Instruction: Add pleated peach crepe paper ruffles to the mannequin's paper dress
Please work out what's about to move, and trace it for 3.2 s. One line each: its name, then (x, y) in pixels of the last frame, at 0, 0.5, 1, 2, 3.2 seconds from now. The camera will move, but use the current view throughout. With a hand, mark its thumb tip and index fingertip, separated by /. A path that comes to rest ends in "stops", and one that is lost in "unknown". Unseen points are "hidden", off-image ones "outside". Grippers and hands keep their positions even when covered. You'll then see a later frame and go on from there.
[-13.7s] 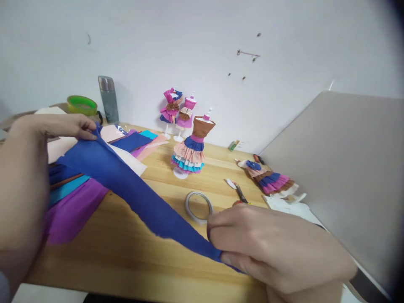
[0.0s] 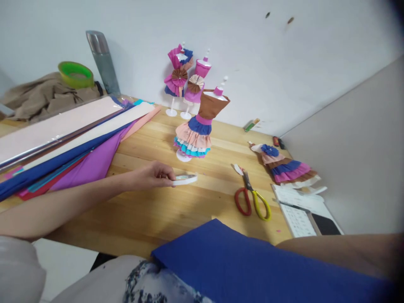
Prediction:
blue crepe paper sheet: hidden hidden (236, 194) (195, 217) (197, 220)
white tape roll: (183, 178) (170, 173) (156, 167) (156, 167) (160, 167)

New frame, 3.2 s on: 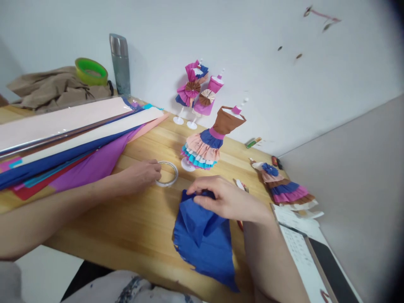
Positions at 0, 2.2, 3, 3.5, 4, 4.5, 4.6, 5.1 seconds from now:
blue crepe paper sheet: (203, 236) (196, 240) stops
left hand: (153, 177)/(153, 186) (151, 178)/(158, 181) (148, 176)/(154, 180) (157, 169)/(164, 170) (194, 175)/(195, 176) (202, 167)/(200, 167) (202, 165)/(199, 167) (200, 160)/(198, 160)
right hand: (197, 200)/(189, 199) (165, 208)/(158, 204) (166, 205)/(163, 208) (157, 210)/(160, 211) (187, 168)/(192, 174) (218, 157)/(219, 158) (214, 158)/(214, 159) (215, 156)/(212, 159)

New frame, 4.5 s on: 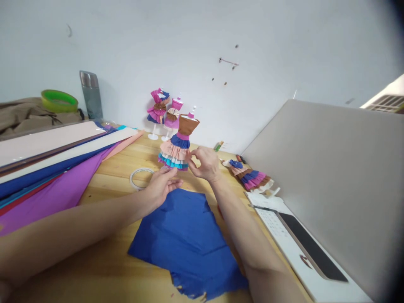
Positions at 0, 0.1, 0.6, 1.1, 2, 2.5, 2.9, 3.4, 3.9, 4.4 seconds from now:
left hand: (178, 168)/(176, 169) (178, 167)/(176, 169) (175, 163)/(174, 164) (174, 167)/(172, 165) (175, 167)/(175, 165) (175, 167)/(174, 165) (173, 160)/(174, 163) (175, 166)/(172, 166) (174, 165)/(172, 166) (174, 169)/(176, 166)
right hand: (190, 157)/(190, 158) (186, 159)/(187, 160) (187, 157)/(186, 160) (188, 157)/(186, 155) (189, 152)/(185, 155) (186, 152)/(182, 152) (186, 154)/(182, 153) (167, 163)/(168, 149) (167, 162)/(166, 146) (187, 146)/(191, 133)

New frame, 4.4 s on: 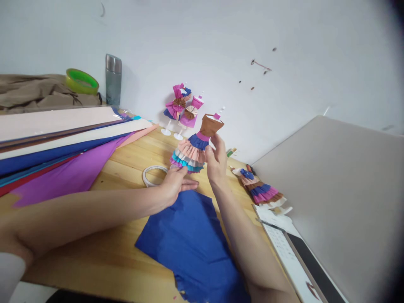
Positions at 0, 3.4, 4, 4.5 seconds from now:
white tape roll: (155, 176) (146, 157) stops
right hand: (207, 147)/(211, 134) (155, 161)/(149, 166) (178, 177)/(171, 175) (184, 200)/(181, 204)

